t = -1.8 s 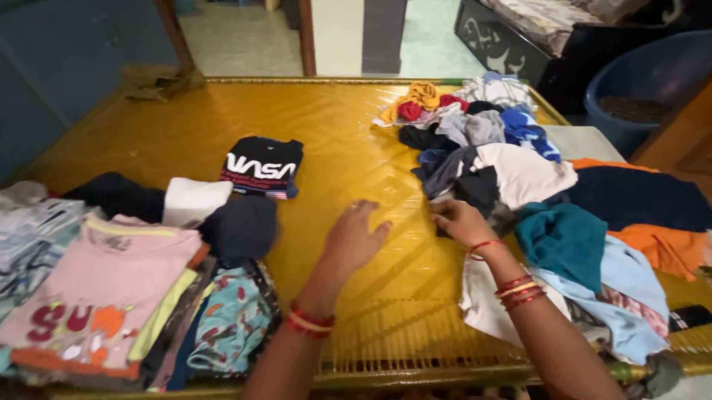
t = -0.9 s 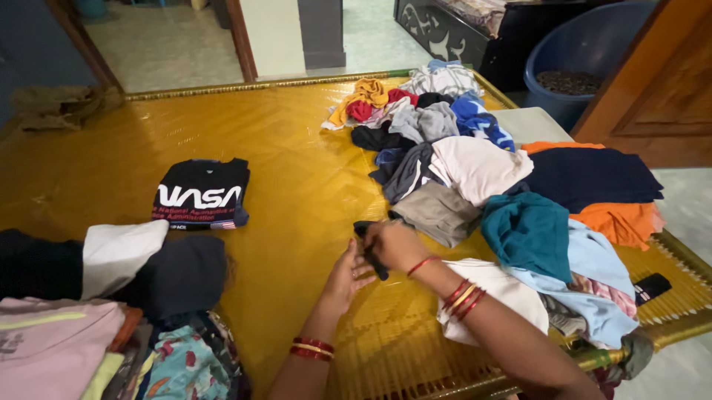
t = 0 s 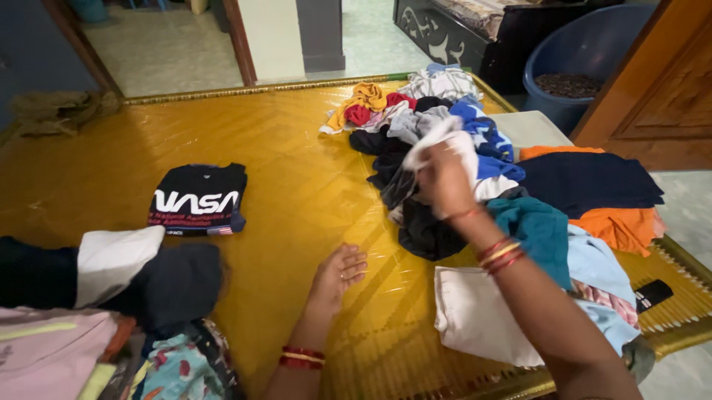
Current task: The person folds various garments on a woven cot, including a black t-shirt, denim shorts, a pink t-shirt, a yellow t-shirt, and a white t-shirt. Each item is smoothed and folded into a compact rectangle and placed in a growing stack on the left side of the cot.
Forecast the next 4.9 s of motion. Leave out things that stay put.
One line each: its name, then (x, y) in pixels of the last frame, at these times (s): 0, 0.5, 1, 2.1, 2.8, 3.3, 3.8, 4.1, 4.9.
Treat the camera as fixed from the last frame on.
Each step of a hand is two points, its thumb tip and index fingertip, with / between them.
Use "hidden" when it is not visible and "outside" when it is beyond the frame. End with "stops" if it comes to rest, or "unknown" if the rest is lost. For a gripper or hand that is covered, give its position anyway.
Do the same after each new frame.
black shorts: (428, 231) (428, 231) (428, 231) (428, 235) (434, 250) (434, 250) (476, 204) (469, 228) (469, 228)
off-white folded garment: (447, 150) (346, 262) (353, 276) (357, 267) (348, 274) stops
taupe shorts: (400, 209) (400, 209) (400, 209) (400, 209) (422, 209) (424, 206) (507, 134) (505, 172) (507, 189)
grey shorts with white stripe: (397, 183) (397, 183) (397, 183) (397, 183) (397, 183) (397, 183) (397, 183) (397, 183) (396, 166)
small white garment: (495, 187) (495, 187) (495, 187) (495, 187) (495, 187) (495, 187) (495, 187) (495, 187) (478, 154)
royal blue garment: (497, 169) (497, 169) (497, 169) (497, 169) (497, 169) (497, 169) (497, 169) (497, 169) (447, 152)
left hand: (340, 246)/(356, 249) (333, 266)/(339, 255) (335, 274)/(346, 262) (342, 275)/(349, 259) (361, 261)/(346, 240) (372, 274)/(351, 245) stops
right hand: (427, 177)/(426, 162) (354, 317)/(341, 310) (356, 268)/(358, 233) (419, 243)/(428, 206) (427, 229)/(419, 216) (422, 221)/(423, 197) (516, 153)/(517, 125) (489, 182)/(489, 162) (420, 164)/(417, 152)

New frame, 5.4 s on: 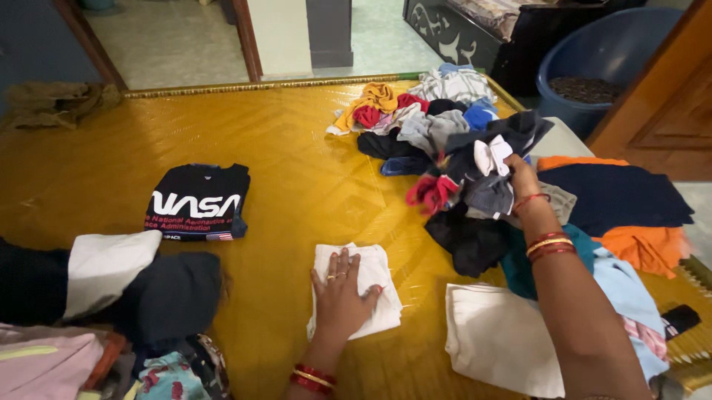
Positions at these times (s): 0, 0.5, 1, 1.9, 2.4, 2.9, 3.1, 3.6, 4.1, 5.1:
off-white folded garment: (356, 289) (356, 289) (356, 289) (342, 294) (393, 271) outside stops
dark navy garment with red trim: (467, 167) (454, 196) (378, 249) (254, 269) (303, 274) (337, 267) (359, 264) (358, 260) (363, 282) (352, 313)
grey shorts with white stripe: (492, 189) (472, 256) (430, 285) (448, 261) stops
small white garment: (492, 154) (462, 222) (446, 343) stops
left hand: (376, 288)/(354, 255) (376, 289)/(354, 258) (396, 287)/(392, 263) (193, 262)/(216, 232) (263, 260)/(295, 240) (278, 246)/(281, 238) (260, 231)/(261, 209) (301, 259)/(271, 205) (301, 246)/(296, 218) (357, 264)/(361, 256)
right hand: (506, 160)/(495, 162) (488, 165)/(476, 172) (387, 240)/(377, 239) (360, 302)/(357, 270) (396, 255)/(402, 244) (391, 218)/(385, 226) (416, 200)/(399, 190) (427, 223)/(427, 168) (428, 224)/(416, 196) (368, 299)/(385, 281)

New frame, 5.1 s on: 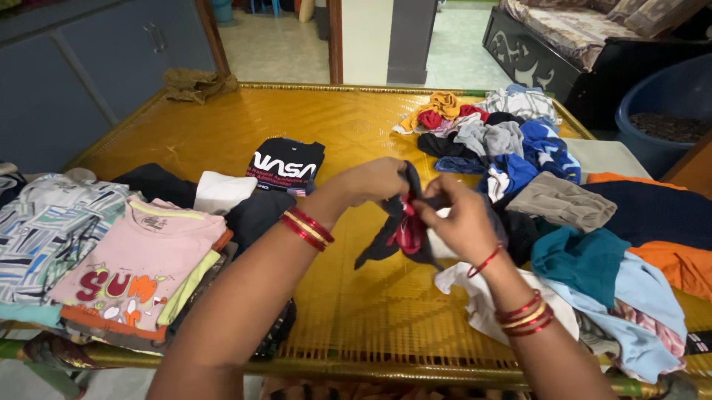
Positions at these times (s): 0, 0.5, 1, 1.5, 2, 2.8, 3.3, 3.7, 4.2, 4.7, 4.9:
off-white folded garment: (443, 238) (443, 238) (443, 238) (443, 238) (443, 238) (443, 238) (443, 238) (443, 238) (443, 238) (442, 186) (447, 189)
dark navy garment with red trim: (403, 222) (407, 212) (411, 229) (405, 249) (412, 249) (378, 223) (278, 141) (205, 162) (210, 185) (218, 189) (218, 189)
left hand: (412, 190)/(415, 191) (402, 190)/(429, 164) (361, 169)/(394, 181) (400, 232)/(406, 224) (378, 224)/(391, 196) (353, 199)/(371, 203) (276, 145)/(266, 142) (209, 167)/(193, 162) (254, 170)/(222, 167) (360, 173)/(340, 160) (417, 223)/(401, 205)
right hand: (417, 207)/(431, 196) (445, 195)/(449, 173) (425, 221)/(417, 217) (419, 236)/(417, 228) (425, 226)/(424, 214) (402, 191)/(404, 183) (378, 211)/(380, 199) (375, 233)/(376, 220) (382, 229)/(383, 218) (437, 221)/(445, 215) (426, 227)/(433, 219)

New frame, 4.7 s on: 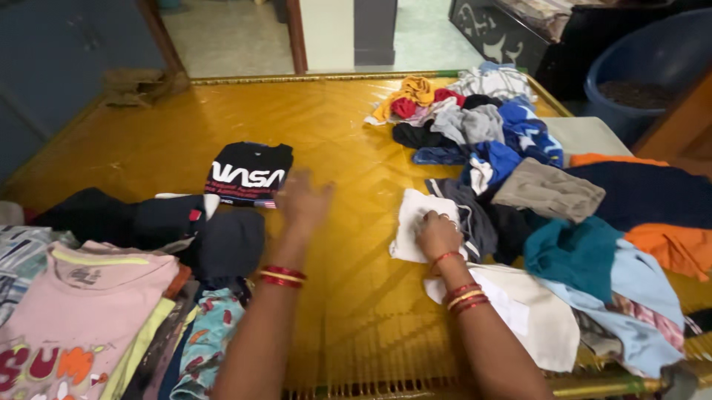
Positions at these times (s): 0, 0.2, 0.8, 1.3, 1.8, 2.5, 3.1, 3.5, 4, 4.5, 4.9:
off-white folded garment: (423, 226) (427, 228) (456, 306) stops
grey shorts with white stripe: (469, 217) (469, 217) (459, 201) (457, 207) (422, 216) (374, 225) (382, 242) (381, 243) (379, 260) (388, 246) (361, 222)
left hand: (330, 185)/(306, 172) (398, 234)/(379, 214) (411, 265)/(394, 236) (434, 259)/(424, 237) (415, 250)/(408, 230) (364, 197)/(357, 189) (379, 201)/(375, 185) (371, 228)/(372, 204) (365, 208)/(378, 212) (379, 177)/(373, 158) (376, 157)/(356, 129)
right hand: (419, 228)/(427, 220) (408, 235)/(414, 225) (471, 221)/(480, 213) (487, 190)/(475, 177) (456, 189)/(443, 185) (408, 205)/(406, 197) (410, 185)/(405, 174) (406, 189)/(404, 181) (400, 211)/(396, 196) (400, 183)/(407, 172) (375, 244)/(372, 202)

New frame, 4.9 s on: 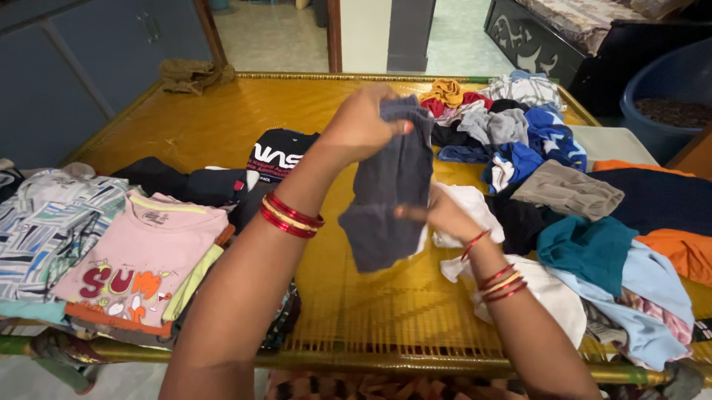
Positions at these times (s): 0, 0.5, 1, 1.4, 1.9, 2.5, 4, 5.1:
grey shorts with white stripe: (389, 189) (387, 187) (407, 221) (405, 237) (402, 241) (379, 247) (422, 201) (478, 181)
left hand: (409, 128)/(394, 105) (311, 126)/(306, 127) (319, 205)/(308, 201) (325, 226)/(323, 225) (432, 280)/(418, 242) (351, 209)/(373, 220) (405, 183)/(394, 175) (477, 237)/(470, 210)
right hand: (399, 213)/(400, 177) (483, 216)/(479, 215) (486, 196)/(492, 198) (461, 207)/(473, 210) (464, 208)/(474, 207) (374, 211)/(376, 207) (444, 222)/(445, 219) (531, 251)/(530, 241)

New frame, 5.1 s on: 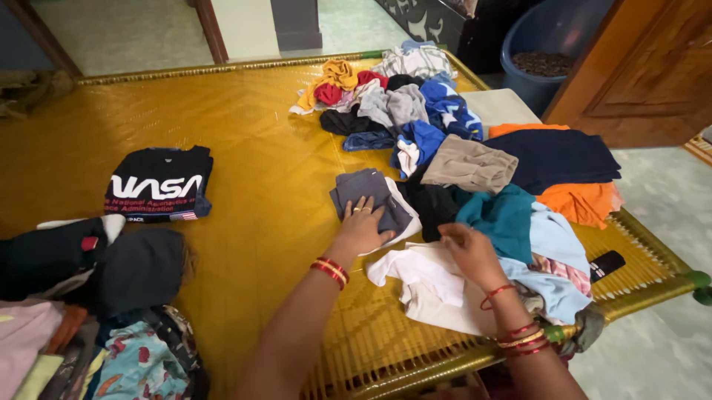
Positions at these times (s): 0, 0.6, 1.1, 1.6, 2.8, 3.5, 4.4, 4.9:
black shorts: (434, 207) (434, 197) (395, 219) (316, 231) (300, 259) (296, 263) (326, 191) (369, 213)
grey shorts with white stripe: (369, 202) (333, 259) stops
left hand: (393, 234)/(381, 205) (388, 237)/(382, 223) (358, 218)/(331, 171) (266, 223)/(271, 216) (257, 268)/(258, 264) (274, 267)/(233, 271) (299, 187)/(282, 181) (347, 223)/(323, 211)
right hand: (446, 240)/(443, 229) (450, 183)/(463, 172) (390, 177)/(373, 160) (306, 179)/(298, 153) (269, 240)/(260, 230) (332, 268)/(338, 258) (347, 186)/(349, 165) (415, 209)/(410, 199)

